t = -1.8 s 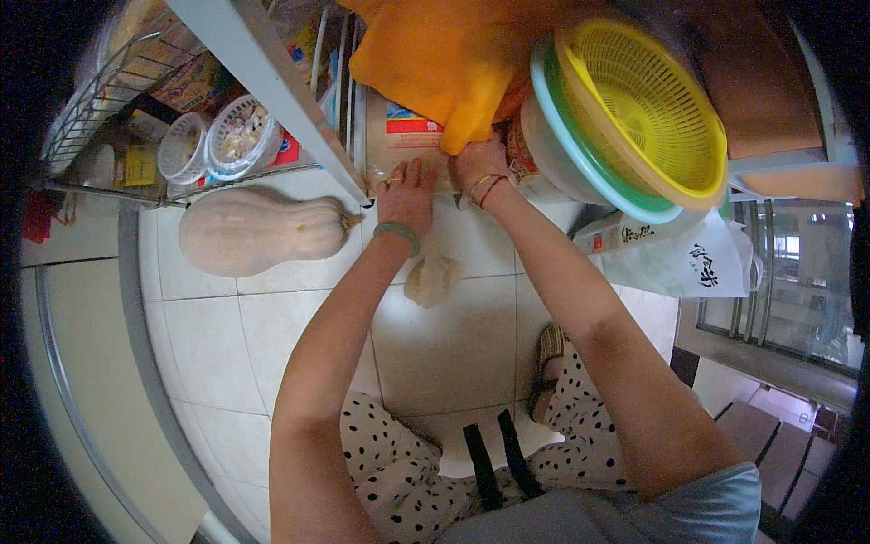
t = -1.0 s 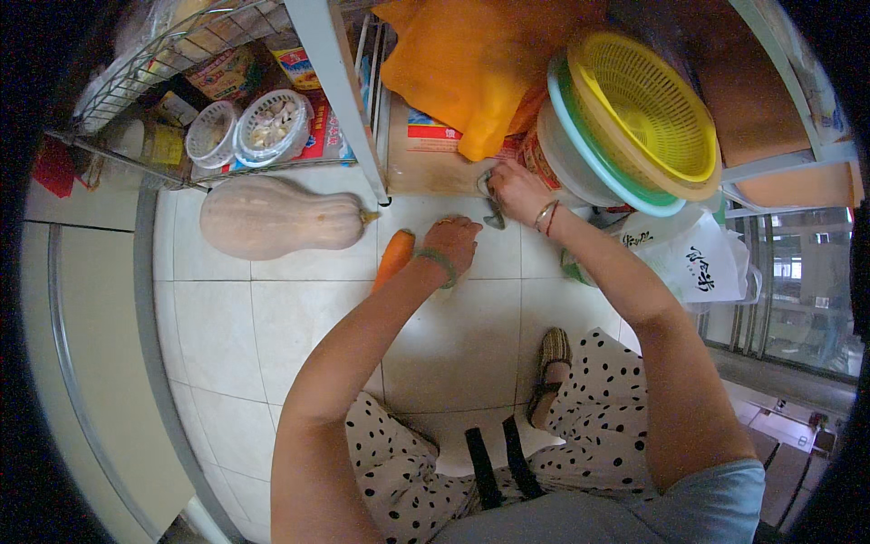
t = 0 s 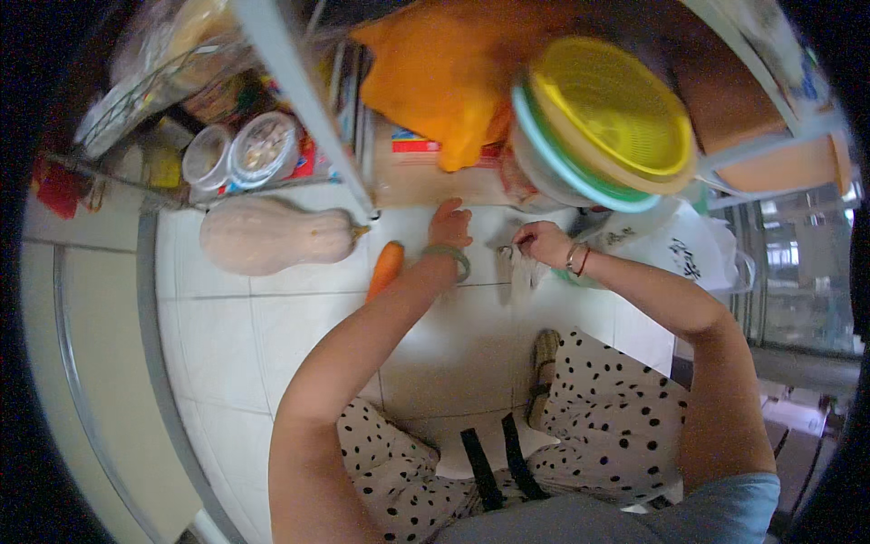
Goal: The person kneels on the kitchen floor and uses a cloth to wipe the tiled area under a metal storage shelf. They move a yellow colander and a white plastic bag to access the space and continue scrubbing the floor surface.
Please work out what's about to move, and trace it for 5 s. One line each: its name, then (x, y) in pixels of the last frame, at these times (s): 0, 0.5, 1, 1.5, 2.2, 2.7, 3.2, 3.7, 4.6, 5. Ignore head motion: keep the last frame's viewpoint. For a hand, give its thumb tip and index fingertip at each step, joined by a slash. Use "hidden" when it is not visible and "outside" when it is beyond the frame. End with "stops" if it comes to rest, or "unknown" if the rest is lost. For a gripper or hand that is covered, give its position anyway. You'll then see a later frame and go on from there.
grey-green cleaning cloth: (523, 267) (567, 229) (568, 229) (505, 292) (530, 228) (546, 193) (546, 199) (530, 297) (598, 171) (616, 137)
stack of plastic basins with yellow colander: (606, 120) (611, 120) (601, 121) (530, 153) hidden hidden hidden hidden hidden hidden
red and yellow food bag: hidden hidden hidden (612, 162) (574, 140) (586, 136) (575, 135) (543, 213) (611, 111) (643, 97)
left hand: (465, 213)/(462, 204) (544, 142)/(540, 152) (510, 152)/(516, 164) (386, 192)/(407, 188) unknown
right hand: (519, 247)/(515, 244) (582, 208)/(579, 202) (595, 201)/(580, 202) (520, 258)/(508, 258) (552, 177)/(517, 181) (582, 167)/(545, 162) (570, 164)/(594, 156) (570, 255)/(558, 244) (642, 171)/(629, 157) (648, 133)/(639, 125)

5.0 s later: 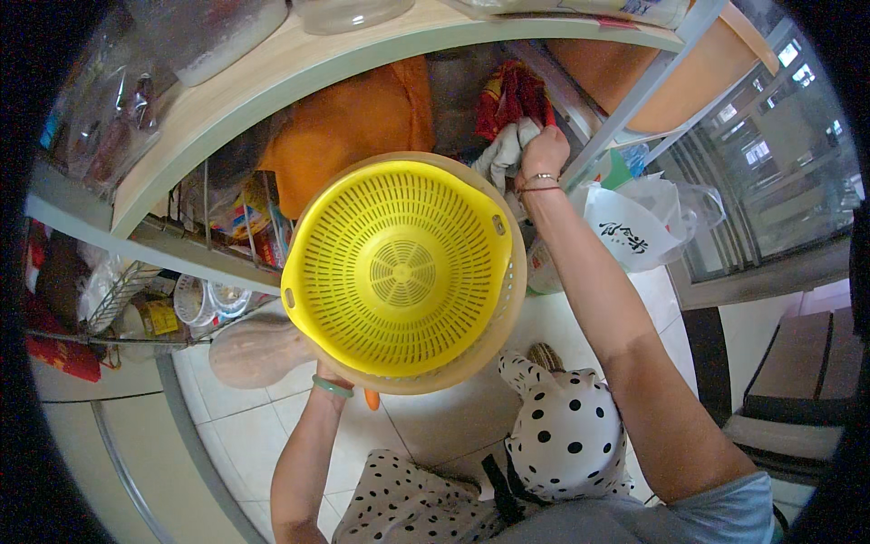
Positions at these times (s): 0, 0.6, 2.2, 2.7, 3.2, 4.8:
grey-green cleaning cloth: (506, 151) (522, 157) (497, 180) (529, 211) hidden (438, 307)
stack of plastic basins with yellow colander: hidden hidden hidden hidden (442, 189) (486, 144)
red and yellow food bag: (514, 99) (507, 114) (494, 134) (544, 199) stops
right hand: (532, 131)/(523, 127) (545, 148)/(551, 137) (516, 156)/(485, 165) (526, 196)/(516, 199) (532, 206)/(513, 201) (432, 312)/(413, 296)

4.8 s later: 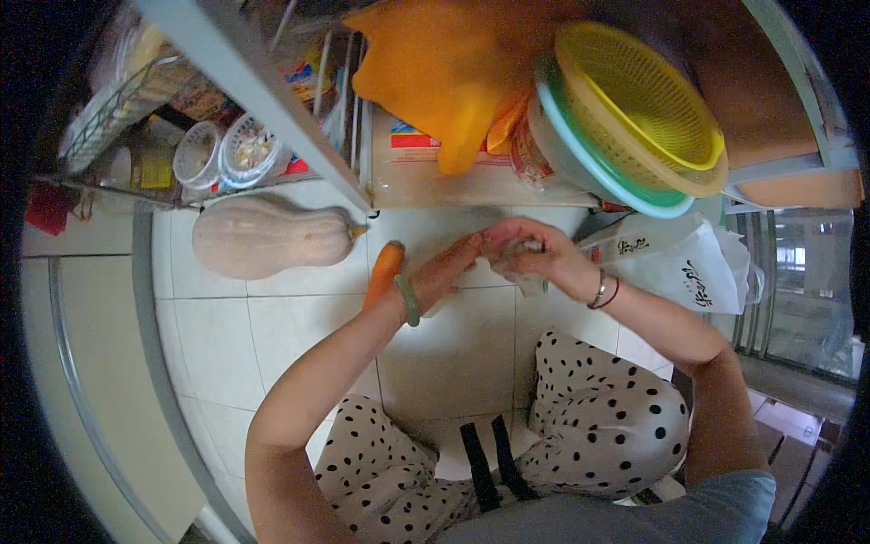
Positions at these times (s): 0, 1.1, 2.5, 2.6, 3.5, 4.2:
grey-green cleaning cloth: (519, 264) (532, 231) (536, 253) (534, 250) (535, 250) (550, 254)
left hand: (479, 242)/(482, 239) (529, 258)/(530, 249) (529, 274)/(533, 255) (526, 271)/(530, 251) (533, 271)/(539, 255) (552, 274)/(556, 260)
right hand: (512, 267)/(495, 239) (530, 235)/(539, 214) (545, 228)/(549, 202) (544, 225)/(549, 200) (544, 225)/(542, 198) (557, 227)/(551, 203)

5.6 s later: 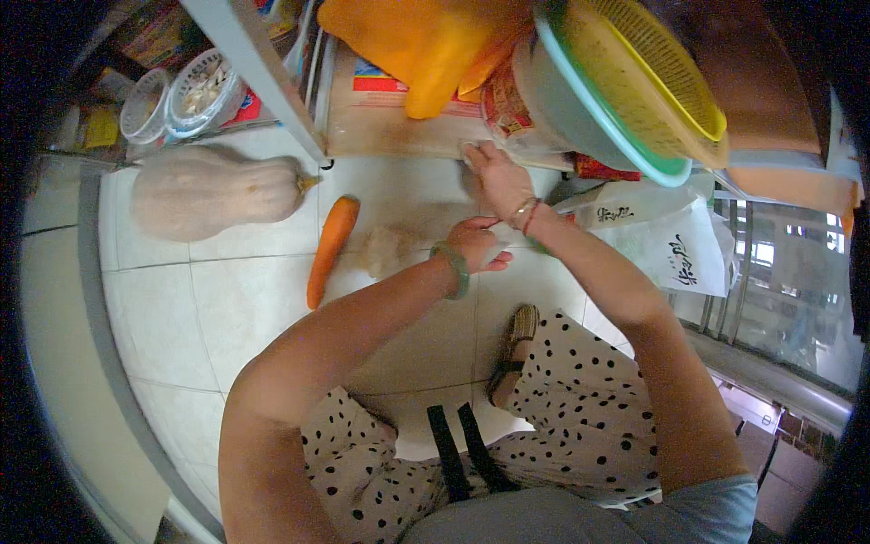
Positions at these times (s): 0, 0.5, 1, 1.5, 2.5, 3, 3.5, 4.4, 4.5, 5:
grey-green cleaning cloth: (489, 211) (526, 206) (502, 206) (475, 186) (459, 199) (426, 188) (408, 177) (411, 189) (415, 180) (407, 175)
left hand: (502, 237)/(508, 224) (509, 232)/(512, 216) (503, 250)/(512, 235) (482, 237)/(476, 218) (431, 179)/(429, 176) (442, 191)/(436, 185) (375, 185)/(368, 140) (368, 167)/(365, 143) (373, 168)/(370, 143) (369, 174)/(367, 142)
right hand: (477, 173)/(470, 150) (545, 173)/(556, 157) (508, 196)/(508, 171) (487, 160)/(469, 152) (475, 174)/(461, 169) (418, 162)/(402, 138) (425, 152)/(399, 124) (423, 158)/(401, 131) (425, 153)/(404, 127) (418, 140)/(399, 116)

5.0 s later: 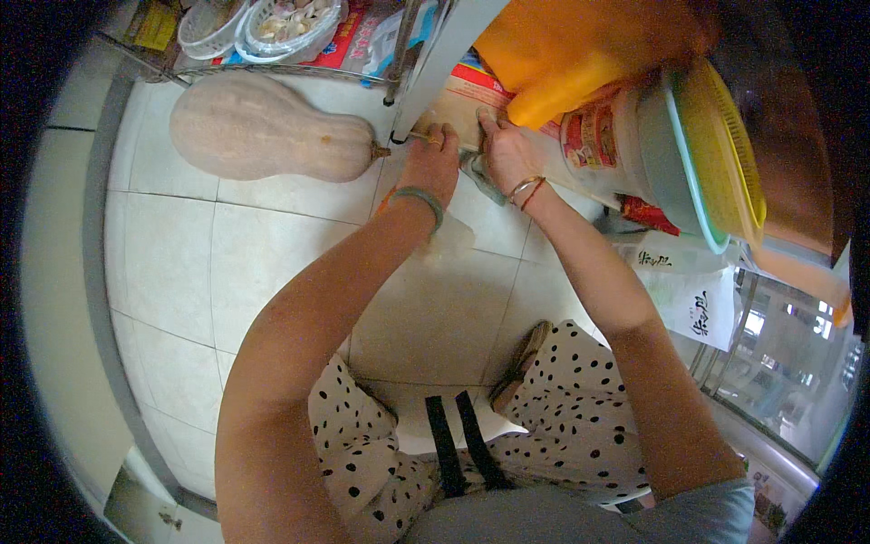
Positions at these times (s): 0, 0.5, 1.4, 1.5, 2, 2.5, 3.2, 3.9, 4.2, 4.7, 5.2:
left hand: (445, 162)/(452, 131) (436, 177)/(448, 134) (444, 163)/(452, 135) (448, 163)/(459, 135) stops
right hand: (499, 144)/(488, 116) (496, 150)/(486, 125) (499, 161)/(485, 136) (499, 163)/(484, 137) (492, 153)/(475, 125) (489, 158)/(474, 132) (483, 134)/(469, 108) (490, 156)/(474, 131) (485, 135)/(470, 113) stops

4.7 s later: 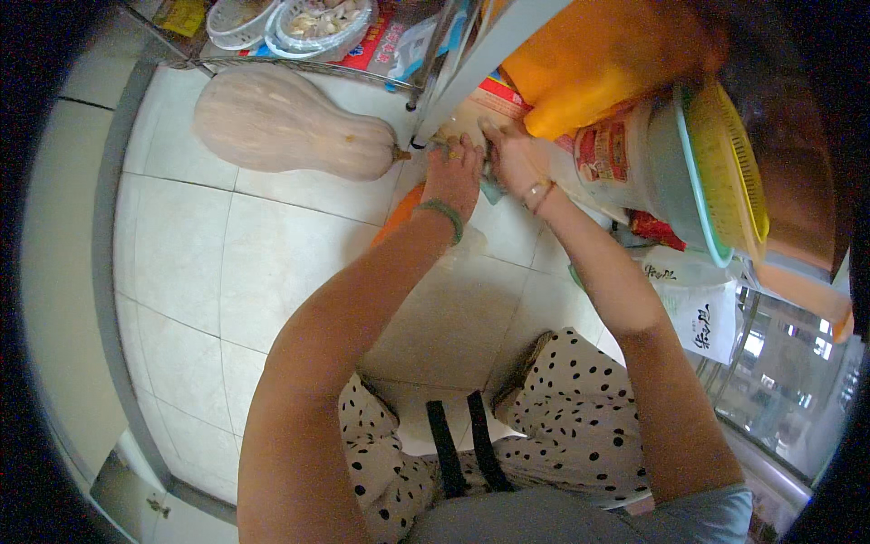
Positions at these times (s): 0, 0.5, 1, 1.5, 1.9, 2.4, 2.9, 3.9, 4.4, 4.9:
left hand: (468, 174)/(478, 145) (463, 175)/(475, 147) (454, 178)/(462, 144) (453, 181)/(464, 146) (452, 181)/(459, 149) (450, 186)/(460, 148) (447, 207)/(460, 151) (455, 168)/(463, 137) (454, 172)/(465, 139) (452, 175)/(464, 139)
right hand: (499, 151)/(486, 126) (499, 146)/(487, 126) (491, 144)/(477, 121) (486, 141)/(473, 118) (480, 143)/(469, 125) (480, 134)/(464, 115) (471, 128)/(458, 112) (505, 138)/(491, 119) (505, 137)/(490, 112) (499, 139)/(488, 121)

